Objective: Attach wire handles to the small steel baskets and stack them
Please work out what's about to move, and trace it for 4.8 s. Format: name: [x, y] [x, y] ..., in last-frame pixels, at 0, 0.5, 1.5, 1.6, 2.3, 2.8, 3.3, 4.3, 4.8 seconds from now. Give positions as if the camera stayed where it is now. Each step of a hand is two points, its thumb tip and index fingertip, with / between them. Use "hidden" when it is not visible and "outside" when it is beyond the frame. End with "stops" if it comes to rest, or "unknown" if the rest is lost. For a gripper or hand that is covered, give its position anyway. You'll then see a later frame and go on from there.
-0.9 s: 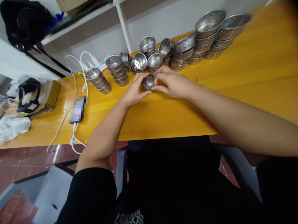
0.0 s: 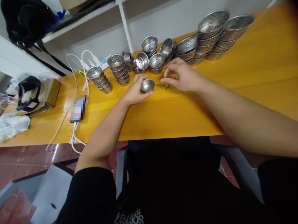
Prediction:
small perforated steel basket: [141, 62] [140, 63] [142, 60] [142, 60] [153, 68] [152, 82] [152, 81] [141, 77] [146, 81]
left hand: [153, 95]/[148, 77] [148, 82]/[144, 70] [147, 83]/[143, 71] [146, 83]/[143, 70] [153, 89]/[146, 62] [155, 95]/[153, 72] [153, 95]/[153, 72] [147, 86]/[140, 66] [151, 90]/[145, 72]
right hand: [158, 83]/[161, 80] [157, 88]/[160, 83] [156, 84]/[154, 75] [156, 84]/[154, 74] [155, 82]/[152, 77] [153, 93]/[150, 87] [151, 92]/[150, 84] [158, 87]/[161, 81] [157, 80]/[153, 65]

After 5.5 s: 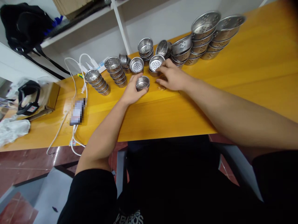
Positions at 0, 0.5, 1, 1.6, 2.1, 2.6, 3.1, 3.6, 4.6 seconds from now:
small perforated steel basket: [156, 63] [159, 64] [158, 63] [145, 75] [145, 77] [141, 77] [139, 77] [141, 80] [140, 81]
small perforated steel basket: [154, 73] [156, 76] [157, 75] hidden hidden [155, 71] [158, 71] [158, 71] [146, 74]
left hand: [148, 91]/[143, 74] [148, 89]/[141, 71] [145, 89]/[140, 70] [149, 91]/[143, 64] [146, 91]/[144, 66] unknown
right hand: [152, 82]/[151, 73] [153, 77]/[156, 73] [154, 71]/[157, 70] [145, 92]/[142, 83] [147, 87]/[146, 82] [150, 87]/[150, 83] [150, 91]/[148, 81] [150, 88]/[147, 79] [146, 91]/[140, 88]

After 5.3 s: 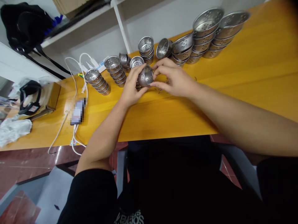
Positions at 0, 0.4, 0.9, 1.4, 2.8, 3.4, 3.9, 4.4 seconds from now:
small perforated steel basket: [143, 89] [143, 89] [143, 89] [143, 89] [152, 79] stops
small perforated steel basket: [141, 85] [141, 85] [141, 85] [141, 85] [152, 74] stops
small perforated steel basket: [140, 81] [140, 81] [140, 81] [140, 81] [153, 71] stops
small perforated steel basket: [146, 76] [146, 75] [131, 68] [135, 70] [153, 63] [154, 61] stops
small perforated steel basket: [137, 62] [137, 62] [137, 62] [137, 62] [135, 65] [137, 70] [138, 76] [135, 68]
left hand: [148, 89]/[146, 65] [149, 87]/[147, 65] [135, 77]/[126, 61] [136, 79]/[130, 64] [146, 86]/[141, 71] [147, 83]/[142, 77] [142, 77]/[137, 78] [137, 74]/[132, 74]
right hand: [148, 87]/[147, 80] [148, 84]/[148, 79] [154, 81]/[158, 79] [153, 88]/[157, 84] [148, 89]/[145, 84] [149, 90]/[149, 89] [151, 92]/[147, 84] [157, 82]/[155, 81]

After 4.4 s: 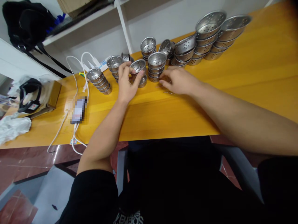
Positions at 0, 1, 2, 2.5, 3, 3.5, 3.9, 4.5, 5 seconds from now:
small perforated steel basket: [155, 79] [155, 79] [155, 79] [155, 79] [153, 80] [149, 90] [149, 90] [152, 90] [152, 91]
small perforated steel basket: [155, 75] [155, 75] [155, 75] [155, 75] [153, 76] [150, 86] stops
small perforated steel basket: [156, 70] [156, 70] [156, 70] [156, 70] [153, 73] [150, 83] stops
small perforated steel basket: [157, 60] [157, 60] [157, 60] [157, 60] [155, 64] [151, 78] stops
small perforated steel basket: [138, 67] [148, 80] [148, 80] [138, 73] [134, 68] [144, 67] [149, 70] [151, 69] [150, 68]
left hand: [139, 74]/[134, 74] [156, 93]/[150, 72] [153, 92]/[152, 72] [143, 80]/[135, 65] [138, 76]/[131, 62] [144, 81]/[136, 60] [148, 83]/[141, 61] [150, 87]/[147, 67] [153, 82]/[148, 64]
right hand: [159, 82]/[156, 82] [151, 93]/[144, 86] [149, 88]/[147, 81] [155, 89]/[159, 85] [153, 80]/[153, 64] [150, 87]/[148, 62] [151, 84]/[145, 63] [148, 85]/[142, 80] [148, 89]/[144, 60]

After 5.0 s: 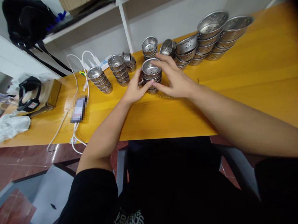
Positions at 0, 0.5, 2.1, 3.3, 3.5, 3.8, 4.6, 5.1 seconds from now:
small perforated steel basket: [153, 91] [153, 87] [135, 77] stops
small perforated steel basket: [153, 86] [154, 83] [135, 74] stops
small perforated steel basket: [152, 81] [154, 79] [134, 70] stops
small perforated steel basket: [152, 77] [154, 74] [134, 66] stops
small perforated steel basket: [152, 68] [154, 66] [133, 59] stops
small perforated steel basket: [141, 81] [140, 80] [149, 85] stops
small perforated steel basket: [187, 45] [187, 45] [187, 45] [187, 45] [187, 45] [187, 45] [186, 46] [169, 48]
left hand: [154, 82]/[149, 64] [146, 87]/[138, 71] [153, 96]/[150, 74] [154, 96]/[153, 77] [155, 95]/[150, 76] [151, 96]/[149, 77] [150, 95]/[149, 77] [155, 91]/[149, 67]
right hand: [149, 89]/[145, 59] [150, 89]/[163, 90] [152, 91]/[153, 93] [153, 90]/[157, 88] [155, 86]/[160, 84] [158, 87]/[161, 83] [187, 47]/[181, 41] [168, 62]/[162, 63]

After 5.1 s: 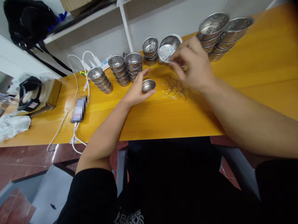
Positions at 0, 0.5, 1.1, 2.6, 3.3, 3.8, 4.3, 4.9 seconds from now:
small perforated steel basket: [169, 49] [150, 79] [151, 80] [150, 82] [148, 80] [150, 81] [151, 82] [152, 82]
left hand: [155, 92]/[150, 67] [156, 90]/[153, 67] [154, 89]/[153, 69] [155, 92]/[151, 73] [153, 90]/[145, 76] [154, 92]/[150, 79] [155, 92]/[152, 80] [153, 92]/[148, 72]
right hand: [168, 62]/[162, 63] [147, 94]/[146, 85] [148, 88]/[154, 84] [153, 83]/[154, 77] [154, 89]/[153, 79] [155, 88]/[149, 91] [154, 88]/[151, 88] [159, 86]/[153, 59]

